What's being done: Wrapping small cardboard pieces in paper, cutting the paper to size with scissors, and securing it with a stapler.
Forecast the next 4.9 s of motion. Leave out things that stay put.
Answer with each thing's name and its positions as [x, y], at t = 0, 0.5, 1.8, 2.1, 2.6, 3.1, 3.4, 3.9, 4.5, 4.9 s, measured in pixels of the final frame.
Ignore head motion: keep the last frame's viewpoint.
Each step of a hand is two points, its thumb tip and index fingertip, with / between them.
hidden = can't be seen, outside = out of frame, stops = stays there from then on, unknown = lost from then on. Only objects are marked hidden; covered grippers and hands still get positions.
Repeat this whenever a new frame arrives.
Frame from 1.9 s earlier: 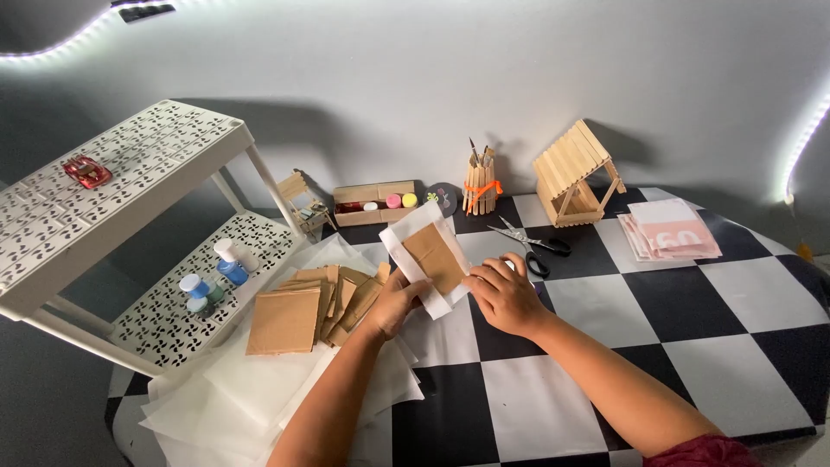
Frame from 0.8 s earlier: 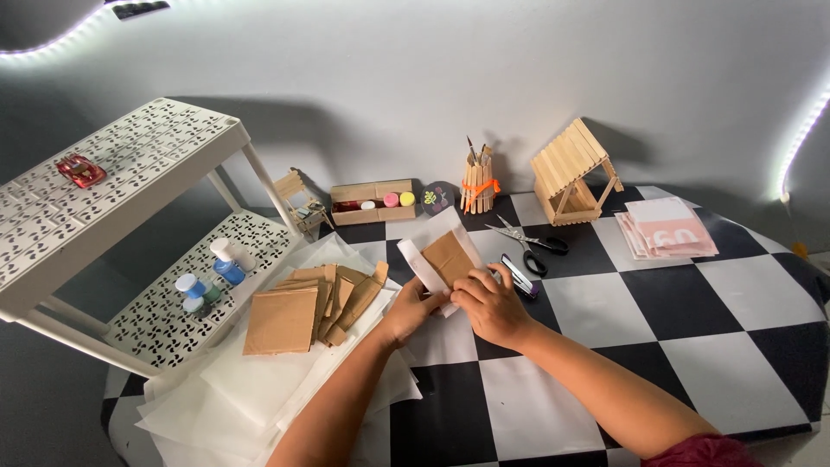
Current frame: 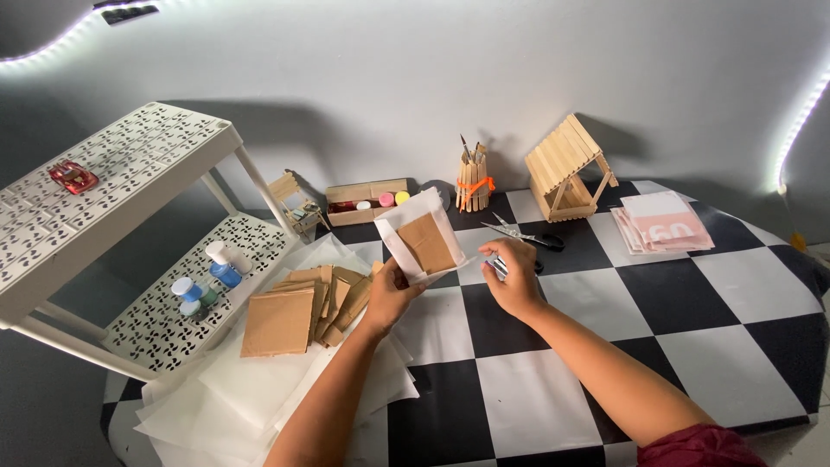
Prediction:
cardboard square wrapped in pink-white paper: [421, 240] [433, 244] [435, 244] [433, 243] [436, 244] [445, 241] [446, 245] [430, 244] [409, 240] [421, 245]
purple stapler: [498, 267] [488, 269] [502, 274] [502, 274] [502, 274] [502, 274] [502, 274] [490, 269] [476, 263] [465, 273]
left hand: [427, 290]/[415, 260] [432, 293]/[420, 260] [432, 283]/[423, 265] [432, 281]/[424, 266] [431, 282]/[424, 263] [426, 274]/[419, 255] [443, 279]/[434, 266] [437, 279]/[426, 267] [433, 269]/[417, 254] [443, 277]/[429, 260]
right hand: [484, 261]/[482, 253] [470, 263]/[477, 266] [471, 267]/[477, 270] [472, 266]/[474, 267] [475, 267]/[478, 247] [475, 271]/[470, 268] [472, 276]/[470, 275] [481, 260]/[479, 263] [477, 270]/[482, 252] [461, 276]/[460, 261]

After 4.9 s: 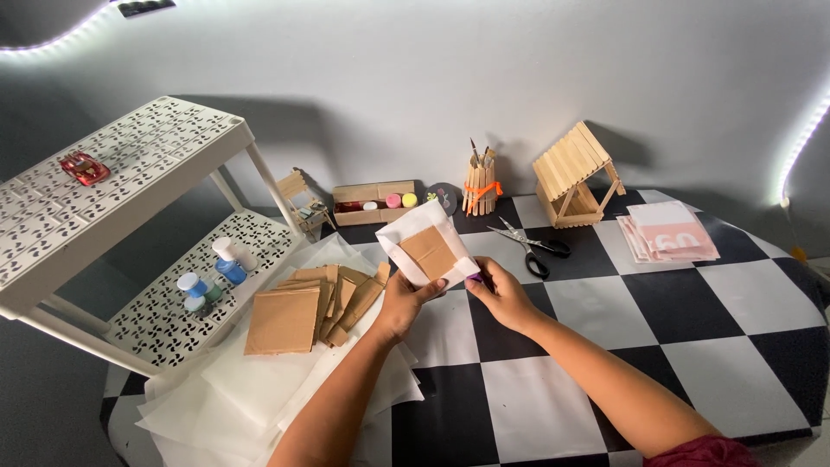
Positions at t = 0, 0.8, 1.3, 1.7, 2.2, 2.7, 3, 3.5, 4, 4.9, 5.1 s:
cardboard square wrapped in pink-white paper: [427, 248] [435, 254] [434, 250] [441, 249] [434, 241] [451, 247] [450, 250] [437, 253] [455, 322] [437, 268] [441, 271]
purple stapler: [477, 276] [485, 278] [500, 284] [505, 284] [488, 291] [472, 302] [473, 298] [481, 290] [493, 288] [517, 285] [517, 285]
left hand: [448, 280]/[433, 263] [451, 288]/[438, 268] [456, 283]/[440, 269] [452, 291]/[438, 275] [447, 281]/[429, 263] [461, 289]/[446, 272] [439, 274]/[435, 270] [413, 258]/[416, 260] [450, 293]/[444, 274] [430, 279]/[397, 243] [429, 275]/[421, 252]
right hand: [465, 280]/[464, 265] [469, 276]/[468, 283] [475, 275]/[475, 276] [483, 266]/[481, 267] [466, 278]/[466, 273] [456, 295]/[461, 307] [457, 294]/[465, 310] [471, 297]/[479, 276] [470, 297]/[460, 263] [463, 299]/[455, 286] [455, 304]/[452, 298]

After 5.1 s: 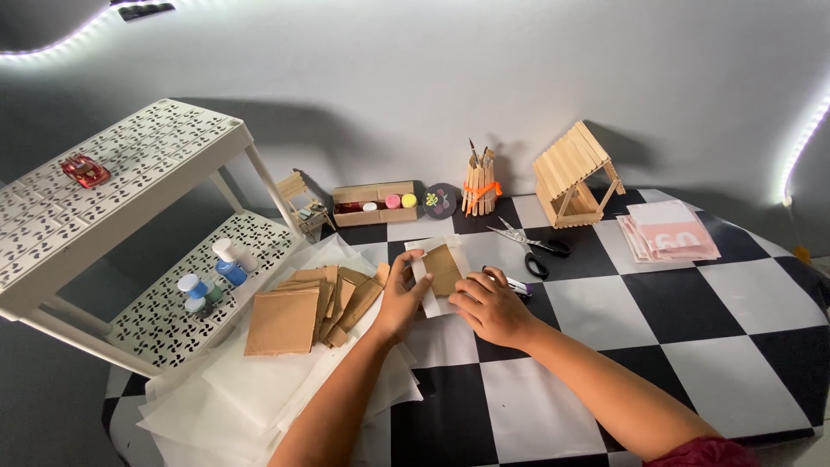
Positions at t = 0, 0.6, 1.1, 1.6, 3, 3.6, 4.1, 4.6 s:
cardboard square wrapped in pink-white paper: [441, 272] [449, 270] [465, 264] [467, 263] [435, 249] [441, 252] [444, 254] [451, 253]
purple stapler: [515, 285] [515, 285] [515, 285] [515, 285] [491, 277] [489, 281] hidden hidden
left hand: [429, 276]/[421, 253] [439, 300]/[433, 258] [450, 300]/[453, 272] [453, 312]/[456, 274] [422, 291]/[423, 257] [426, 292]/[428, 260] [423, 286]/[429, 261] [426, 295]/[449, 286]
right hand: [455, 306]/[453, 300] [451, 309]/[454, 310] [460, 294]/[461, 296] [457, 304]/[454, 302] [477, 273]/[473, 270] [478, 268]/[480, 271] [474, 276]/[478, 269] [484, 271]/[489, 252]

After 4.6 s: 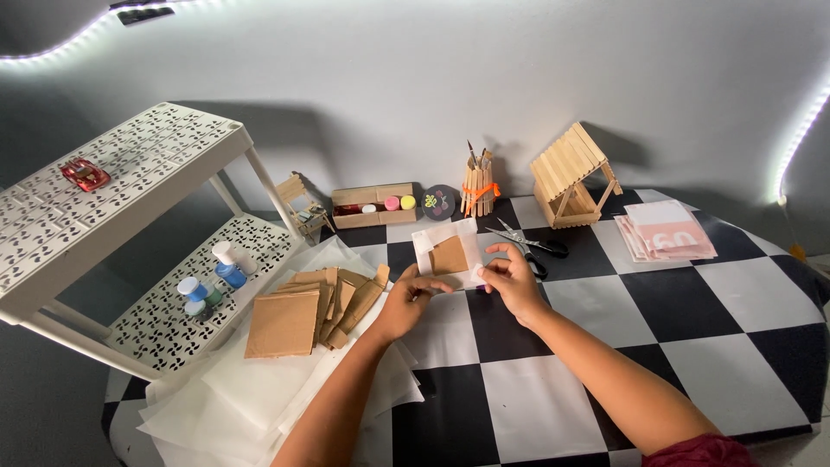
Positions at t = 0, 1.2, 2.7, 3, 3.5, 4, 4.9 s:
cardboard square wrapped in pink-white paper: [449, 254] [430, 242] [452, 253] [455, 252] [459, 254] [445, 248] [441, 319]
purple stapler: hidden [479, 271] [477, 285] [472, 292] [470, 295] [471, 290] [558, 279]
left hand: [424, 296]/[448, 287] [422, 282]/[431, 256] [447, 287]/[439, 280] [450, 290]/[443, 282] [451, 291]/[444, 286] [409, 266]/[429, 256] [437, 287]/[436, 273]
right hand: [482, 272]/[487, 253] [471, 273]/[465, 266] [468, 275]/[471, 290] [462, 288]/[465, 297] [463, 289]/[466, 305] [463, 298]/[464, 280] [468, 282]/[463, 281]

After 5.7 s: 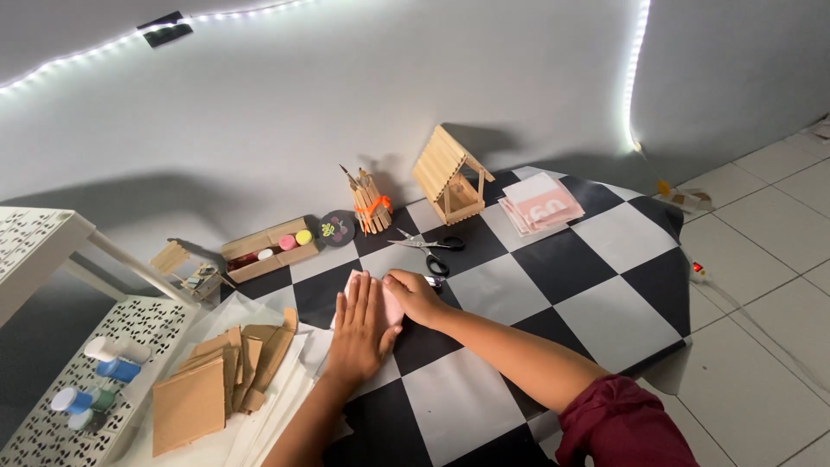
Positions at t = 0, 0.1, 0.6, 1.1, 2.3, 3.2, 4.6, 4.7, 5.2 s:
cardboard square wrapped in pink-white paper: [384, 302] [372, 284] [417, 229] [442, 232] [541, 215] [538, 208] stops
white paper sheet: hidden hidden hidden hidden hidden hidden [266, 302] [269, 299] [315, 344]
bare brown cardboard square: [189, 406] [189, 406] [189, 406] [189, 406] [189, 406] [189, 406] [177, 404] [174, 394] [331, 310]
left hand: [403, 326]/[376, 282] [418, 312]/[390, 265] [463, 295]/[458, 244] [422, 234]/[406, 213] [519, 256]/[509, 225] [282, 311]/[269, 282] [129, 415]/[146, 378] [129, 396]/[140, 360] [298, 313]/[277, 280]
right hand: [386, 278]/[390, 292] [395, 264]/[395, 279] [449, 217]/[448, 225] [461, 218]/[459, 213] [564, 206]/[563, 198] [364, 311]/[364, 311] [334, 271]/[332, 275] [337, 288]/[338, 290] [359, 296]/[352, 286]

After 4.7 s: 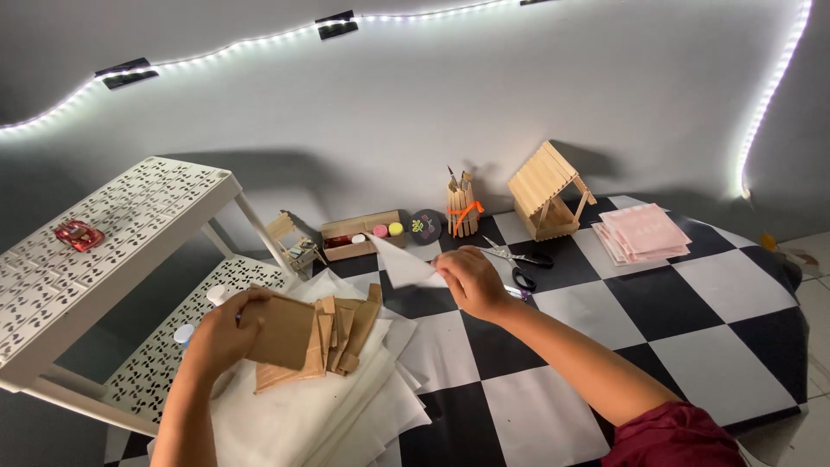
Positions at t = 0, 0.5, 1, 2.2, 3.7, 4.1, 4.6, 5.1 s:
white paper sheet: [406, 266] [441, 314] [441, 314] [490, 349] [479, 309] [472, 298] stops
bare brown cardboard square: [279, 332] [426, 288] [471, 257] [475, 309] [477, 282] [474, 284] stops
left hand: [259, 325]/[267, 297] [402, 284]/[385, 251] [419, 275]/[413, 260] [437, 291]/[432, 287] [438, 292]/[431, 271] [437, 287]/[437, 273] [432, 287]/[434, 270] [435, 288]/[439, 278]
right hand: [438, 269]/[438, 271] [453, 281]/[444, 270] [483, 259]/[481, 252] [469, 299]/[469, 280] [485, 276]/[493, 235] [480, 285]/[496, 229] stops

